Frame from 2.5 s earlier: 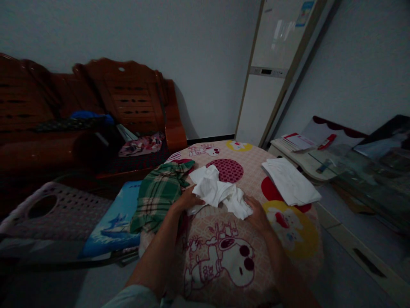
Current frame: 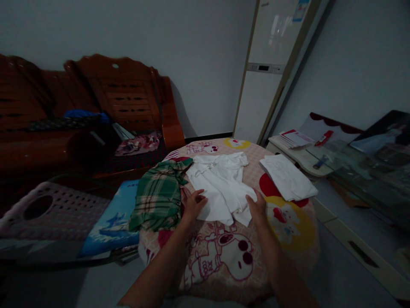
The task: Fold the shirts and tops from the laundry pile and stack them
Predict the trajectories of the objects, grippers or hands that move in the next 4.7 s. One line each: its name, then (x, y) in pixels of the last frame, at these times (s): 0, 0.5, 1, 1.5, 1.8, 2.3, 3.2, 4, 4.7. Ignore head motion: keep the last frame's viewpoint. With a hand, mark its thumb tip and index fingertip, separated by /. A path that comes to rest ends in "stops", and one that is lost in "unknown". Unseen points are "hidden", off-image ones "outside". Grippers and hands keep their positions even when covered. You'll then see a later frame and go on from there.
white shirt: (223, 187) (223, 203) (227, 201) (229, 203) (229, 203) (230, 202) (226, 199) (220, 197) (225, 195)
left hand: (208, 199)/(205, 192) (186, 213)/(195, 214) (219, 200)/(219, 188) (220, 199)/(220, 188) (220, 200)/(220, 188) (211, 185)/(210, 177) (196, 165)/(194, 159) (193, 164)/(193, 156) (190, 199)/(186, 186)
right hand: (247, 196)/(250, 188) (261, 203)/(260, 198) (244, 192)/(242, 191) (261, 179)/(262, 176) (250, 171)/(253, 171) (249, 166)/(248, 164) (250, 168)/(253, 161) (254, 198)/(249, 189) (243, 204)/(241, 196)

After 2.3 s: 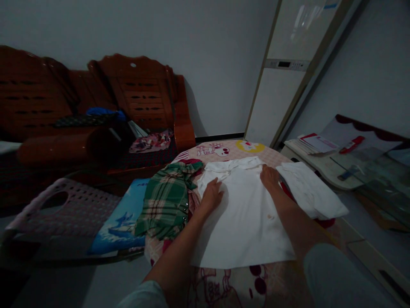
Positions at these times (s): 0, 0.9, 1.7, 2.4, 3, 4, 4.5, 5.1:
white shirt: (241, 212) (237, 208) (230, 206) (236, 205) (245, 206) (248, 202) stops
left hand: (221, 192)/(221, 182) (206, 169)/(205, 162) (204, 167)/(204, 159) (198, 206)/(195, 191) (209, 216)/(212, 210) (203, 149)/(203, 145) (203, 169)/(195, 160) (207, 165)/(204, 161)
right hand: (264, 173)/(262, 171) (265, 175)/(268, 168) (268, 210)/(262, 200) (256, 217)/(254, 207) (219, 228)/(216, 217) (227, 225)/(222, 215) stops

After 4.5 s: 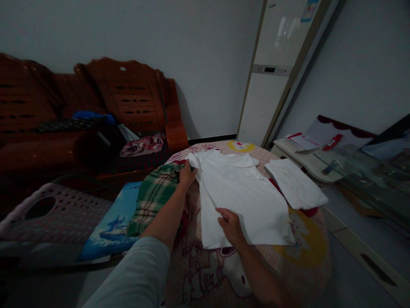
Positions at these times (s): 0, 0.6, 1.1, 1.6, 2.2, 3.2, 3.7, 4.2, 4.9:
left hand: (196, 169)/(187, 160) (200, 164)/(197, 161) (195, 161)/(198, 157) (219, 167)/(225, 163) (219, 174)/(225, 163) (230, 191)/(228, 180) stops
right hand: (218, 219)/(214, 210) (219, 218)/(215, 209) (219, 219)/(215, 210) (231, 228)/(223, 214) (235, 229)/(227, 215) (246, 197)/(242, 192) (249, 176)/(245, 175) (242, 155)/(241, 151) (260, 213)/(256, 210)

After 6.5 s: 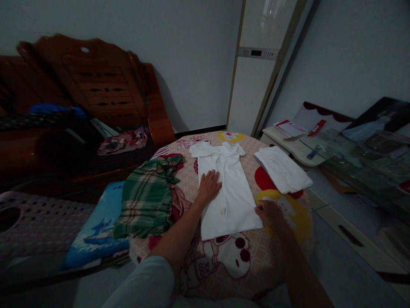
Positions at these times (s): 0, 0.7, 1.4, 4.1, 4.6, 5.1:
left hand: (220, 183)/(219, 173) (220, 184)/(219, 173) (227, 161)/(227, 156) (227, 165)/(226, 156) (236, 206)/(236, 194) (232, 214)/(232, 196)
right hand: (258, 208)/(259, 213) (259, 206)/(263, 211) (242, 170)/(244, 171) (255, 179)/(253, 179) (265, 209)/(270, 220) (258, 212)/(262, 219)

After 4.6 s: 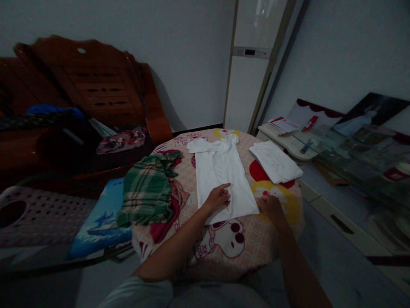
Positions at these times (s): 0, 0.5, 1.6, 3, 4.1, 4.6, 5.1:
left hand: (231, 195)/(231, 185) (228, 204)/(227, 187) (235, 208)/(238, 196) (236, 211)/(242, 209) (236, 212)/(242, 211) (217, 198)/(221, 196) (221, 226)/(228, 214)
right hand: (258, 199)/(263, 208) (252, 202)/(256, 207) (260, 206)/(264, 212) (261, 205)/(265, 209) (246, 171)/(246, 172) (233, 182)/(232, 176) (235, 192)/(230, 186)

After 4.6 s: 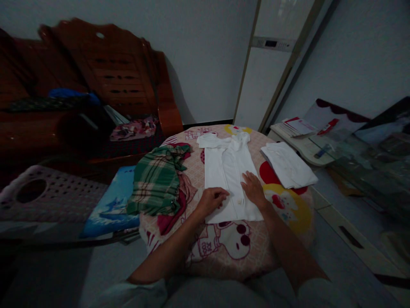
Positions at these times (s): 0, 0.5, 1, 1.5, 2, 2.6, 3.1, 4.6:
white shirt: (230, 177) (231, 176) (233, 177) (231, 176) (231, 180) (232, 170) (230, 168) (233, 184)
left hand: (225, 197)/(229, 196) (227, 226)/(234, 214) (217, 221)/(232, 212) (217, 217)/(230, 210) unknown
right hand: (242, 183)/(241, 175) (243, 192)/(238, 186) (253, 223)/(243, 209) (259, 216)/(249, 205) (267, 220)/(258, 218) (259, 172)/(257, 164) (250, 198)/(243, 191) (260, 205)/(253, 203)

